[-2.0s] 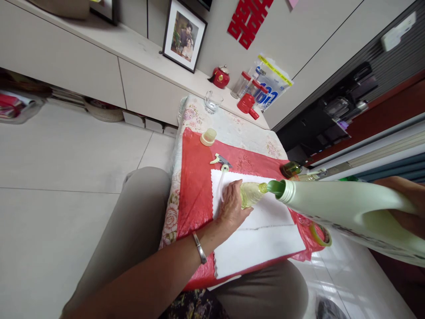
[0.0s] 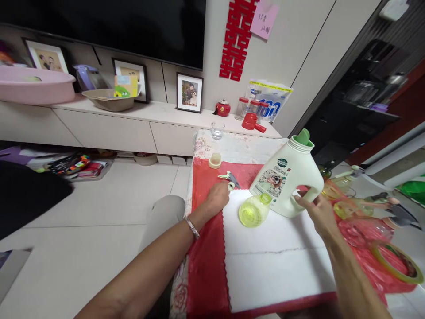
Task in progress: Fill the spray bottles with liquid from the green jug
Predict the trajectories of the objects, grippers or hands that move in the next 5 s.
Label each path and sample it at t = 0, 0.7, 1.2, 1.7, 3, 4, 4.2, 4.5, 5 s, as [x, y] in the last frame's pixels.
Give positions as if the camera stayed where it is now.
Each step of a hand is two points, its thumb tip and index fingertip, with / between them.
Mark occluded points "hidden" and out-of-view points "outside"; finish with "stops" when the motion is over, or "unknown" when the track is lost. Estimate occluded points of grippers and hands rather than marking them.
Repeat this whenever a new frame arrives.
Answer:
yellow ribbed spray bottle: [254, 210] [254, 210] [254, 210] [256, 205] [259, 201] [260, 212] [259, 212] [259, 214] [257, 216]
grey and green trigger spray head: [230, 180] [306, 254] [321, 209] [332, 176] [276, 195] [266, 191] [267, 188] stops
left hand: [227, 193]/[229, 192] [294, 268]/[286, 278] [246, 208]/[247, 192] [259, 215]/[258, 192] [267, 201]/[264, 194] [261, 195]/[263, 192] stops
right hand: [295, 194]/[301, 190] [304, 263]/[295, 243] unknown

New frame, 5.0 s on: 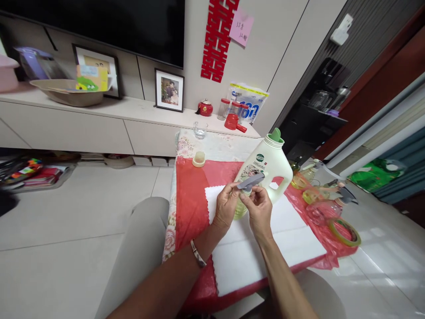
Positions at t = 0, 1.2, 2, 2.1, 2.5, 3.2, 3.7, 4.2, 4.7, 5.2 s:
pale green detergent jug: [267, 165] [267, 165] [267, 165] [267, 165] [267, 165] [266, 171] [244, 156] [236, 159] stops
yellow ribbed spray bottle: [240, 206] [242, 207] [250, 213] [254, 213] [320, 219] [317, 222] stops
grey and green trigger spray head: [250, 182] [252, 190] [271, 199] [278, 200] [339, 210] [344, 206] stops
left hand: [241, 187]/[243, 187] [245, 189]/[240, 184] [242, 187]/[238, 182] [242, 187]/[237, 182] [255, 181]/[238, 157] [265, 170]/[265, 155] [246, 158]/[236, 143] unknown
right hand: [242, 194]/[248, 187] [249, 192]/[244, 186] [258, 200]/[257, 195] [265, 202]/[263, 197] [333, 211]/[332, 206] [341, 230]/[353, 224] [323, 242]/[334, 234] [284, 239]/[285, 227] [264, 230]/[285, 211] [265, 231]/[278, 213]

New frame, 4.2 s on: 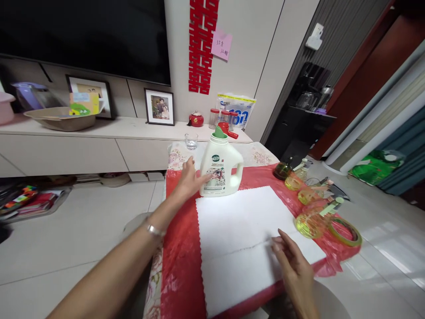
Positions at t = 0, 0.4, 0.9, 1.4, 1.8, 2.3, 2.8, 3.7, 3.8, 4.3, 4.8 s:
yellow ribbed spray bottle: [310, 223] [310, 223] [310, 223] [310, 223] [310, 223] [310, 223] [312, 220] [264, 247] [261, 242] [264, 235] [263, 226]
grey and green trigger spray head: [332, 206] [332, 206] [332, 206] [332, 206] [332, 206] [332, 206] [328, 202] [281, 207] [273, 200] [274, 196] [256, 167]
right hand: [276, 246]/[279, 233] [252, 239]/[271, 216] [256, 240]/[264, 219] [254, 239]/[263, 219] [251, 239]/[256, 216] unknown

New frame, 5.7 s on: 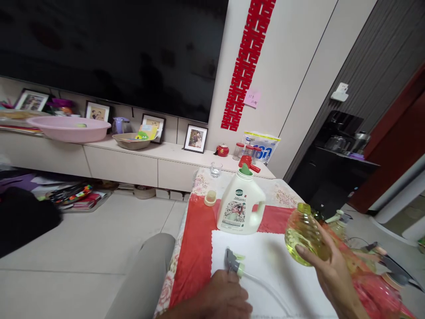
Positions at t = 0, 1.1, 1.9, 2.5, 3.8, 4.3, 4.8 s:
yellow ribbed spray bottle: [304, 236] [268, 172] [262, 168] [259, 164] [283, 200] [321, 307] [324, 299]
grey and green trigger spray head: [234, 263] [230, 267] [230, 267] [230, 267] [230, 267] [235, 274] [237, 266]
left hand: [248, 286]/[239, 285] [249, 194]/[240, 176] [249, 194]/[240, 178] [249, 194]/[240, 178] [235, 209]/[232, 194] [225, 272]/[242, 273] [226, 273]/[246, 265]
right hand: [298, 242]/[310, 218] [270, 185]/[270, 161] [273, 181]/[261, 157] [277, 172]/[256, 156] [286, 218]/[289, 188] outside/[318, 288] outside/[322, 281]

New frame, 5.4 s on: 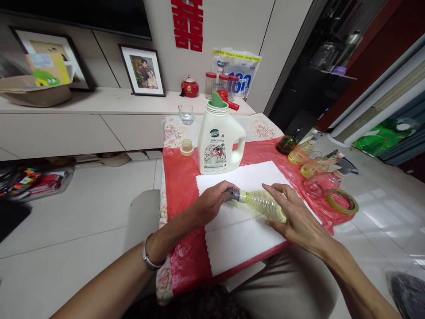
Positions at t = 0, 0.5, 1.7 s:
yellow ribbed spray bottle: [266, 206] [271, 209] [254, 212]
grey and green trigger spray head: [234, 195] [232, 193] [214, 206]
left hand: [232, 193]/[239, 192] [229, 193]/[235, 194] [224, 214]/[225, 202]
right hand: [269, 217]/[263, 186] [277, 207]/[270, 186] [275, 188]/[256, 192]

